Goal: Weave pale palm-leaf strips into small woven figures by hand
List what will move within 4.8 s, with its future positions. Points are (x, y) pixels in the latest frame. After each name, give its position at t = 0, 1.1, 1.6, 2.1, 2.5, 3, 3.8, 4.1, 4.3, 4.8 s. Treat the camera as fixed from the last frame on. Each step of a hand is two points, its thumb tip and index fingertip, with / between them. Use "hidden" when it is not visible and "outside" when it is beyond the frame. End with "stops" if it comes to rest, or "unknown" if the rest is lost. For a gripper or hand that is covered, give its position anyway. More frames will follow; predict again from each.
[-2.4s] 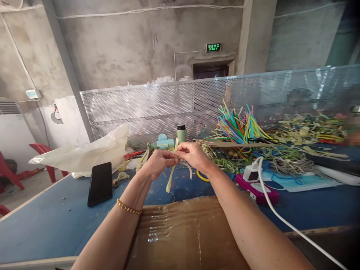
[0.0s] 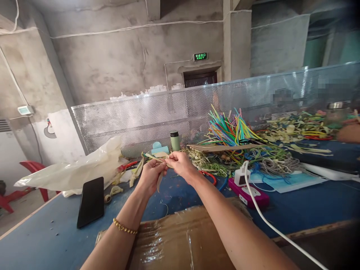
pale palm-leaf strip weaving: (164, 160) (168, 162) (165, 158) (166, 160) (167, 161) (165, 161) (168, 160) (159, 157) (156, 155) (160, 155)
left hand: (170, 162)/(167, 163) (171, 161)/(168, 163) (167, 155)/(168, 163) (170, 159)/(167, 168) (170, 160)/(168, 166) (170, 161)/(168, 164) (172, 162)/(170, 167) (160, 156)/(159, 158) (156, 156)/(155, 156) (160, 156)/(161, 157)
right hand: (165, 159)/(167, 163) (171, 160)/(173, 163) (170, 156)/(173, 161) (169, 160)/(170, 162) (169, 160)/(171, 162) (166, 158)/(170, 161) (168, 157)/(171, 162) (178, 147)/(176, 150) (167, 158)/(165, 154) (161, 157)/(160, 159)

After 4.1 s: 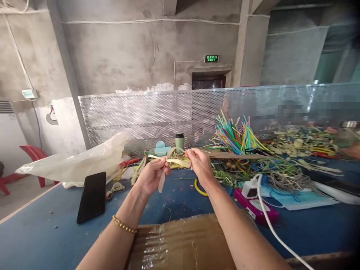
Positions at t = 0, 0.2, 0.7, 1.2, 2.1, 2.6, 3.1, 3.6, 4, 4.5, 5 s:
pale palm-leaf strip weaving: (167, 160) (164, 158) (169, 159) (170, 160) (172, 159) (174, 160) stops
left hand: (168, 160)/(168, 161) (164, 159)/(163, 158) (168, 160)/(170, 160) (169, 159)/(169, 160) (176, 160)/(175, 162) (179, 161)/(177, 161) (180, 169)/(178, 173) (180, 163)/(176, 162) (175, 159)/(172, 162) (174, 159)/(172, 163) (179, 161)/(181, 163)
right hand: (187, 151)/(184, 154) (176, 162)/(173, 157) (171, 161)/(170, 163) (173, 163)/(172, 158) (174, 158)/(176, 161) (175, 158)/(177, 161) (173, 161)/(175, 165) (172, 162)/(172, 164) (172, 161)/(176, 166) (174, 159)/(176, 164) (174, 156)/(173, 158)

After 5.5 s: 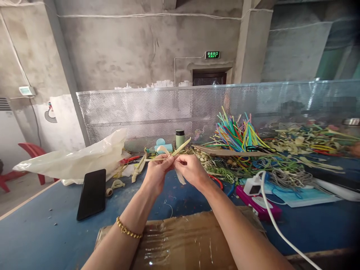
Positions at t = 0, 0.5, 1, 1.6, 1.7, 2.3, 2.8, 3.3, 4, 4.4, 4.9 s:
pale palm-leaf strip weaving: (173, 156) (170, 156) (172, 154) (169, 155) (170, 155) (177, 162) (182, 168) (170, 158) (169, 156) (176, 161) (177, 164)
left hand: (177, 157)/(174, 158) (174, 156)/(173, 157) (176, 155)/(174, 157) (173, 156)/(170, 157) (173, 157)/(170, 156) (185, 167)/(183, 170) (189, 170)/(187, 170) (173, 157)/(172, 157) (176, 159)/(173, 157) (184, 165)/(180, 164) (182, 165)/(180, 167)
right hand: (173, 162)/(176, 171) (174, 161)/(179, 169) (175, 161)/(179, 169) (172, 163)/(176, 170) (171, 163)/(175, 170) (181, 156)/(182, 161) (190, 149)/(188, 157) (180, 157)/(176, 159) (173, 163)/(171, 168) (186, 151)/(184, 151) (180, 154)/(178, 158)

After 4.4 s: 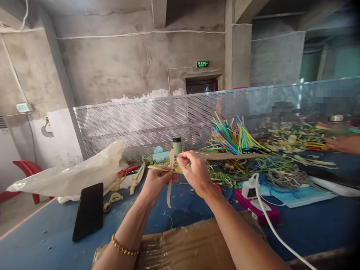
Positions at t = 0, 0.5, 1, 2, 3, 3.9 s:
pale palm-leaf strip weaving: (171, 170) (173, 172) (169, 169) (167, 162) (162, 162) (169, 163)
left hand: (179, 172)/(176, 171) (177, 173)/(176, 174) (174, 168)/(172, 174) (171, 169)/(175, 158) (167, 163)/(164, 162) (172, 164)/(173, 166)
right hand: (180, 159)/(178, 158) (175, 162)/(173, 166) (171, 163)/(171, 168) (170, 164)/(167, 169) (164, 169)/(164, 168) (167, 167)/(172, 173)

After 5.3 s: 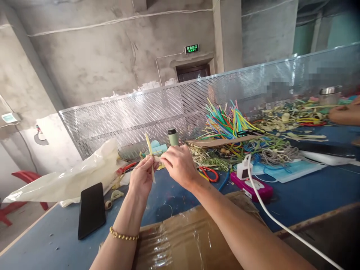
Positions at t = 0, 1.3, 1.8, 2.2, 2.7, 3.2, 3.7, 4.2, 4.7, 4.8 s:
pale palm-leaf strip weaving: (152, 158) (154, 159) (160, 157) (162, 158) (164, 156) (163, 157) (159, 158) stops
right hand: (162, 157)/(163, 161) (154, 166)/(157, 172) (164, 159)/(164, 160) (165, 157)/(166, 159) (165, 157)/(167, 158) (166, 158)/(168, 159) (165, 162)/(165, 167) (162, 158)/(158, 162) (160, 161)/(158, 166) (160, 159)/(161, 165)

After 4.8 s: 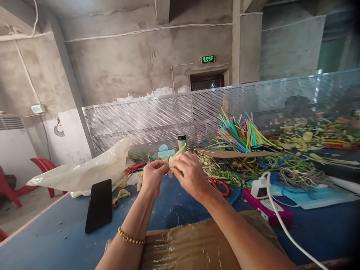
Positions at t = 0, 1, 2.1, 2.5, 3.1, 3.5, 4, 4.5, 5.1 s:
pale palm-leaf strip weaving: (170, 163) (174, 170) (175, 165) (172, 165) (169, 166) (168, 165) (170, 167) (173, 166) (173, 165)
left hand: (173, 164)/(170, 164) (175, 176)/(174, 181) (179, 169)/(177, 173) (176, 168)/(175, 170) (171, 166)/(170, 167) (171, 168)/(170, 168) (174, 169)/(171, 172) (176, 166)/(174, 170) (176, 165)/(175, 167)
right hand: (172, 165)/(172, 170) (176, 169)/(177, 172) (175, 164)/(175, 166) (172, 165)/(175, 170) (172, 168)/(171, 168) (169, 170)/(169, 174) (173, 165)/(173, 167) (177, 160)/(178, 165) (174, 159)/(177, 165)

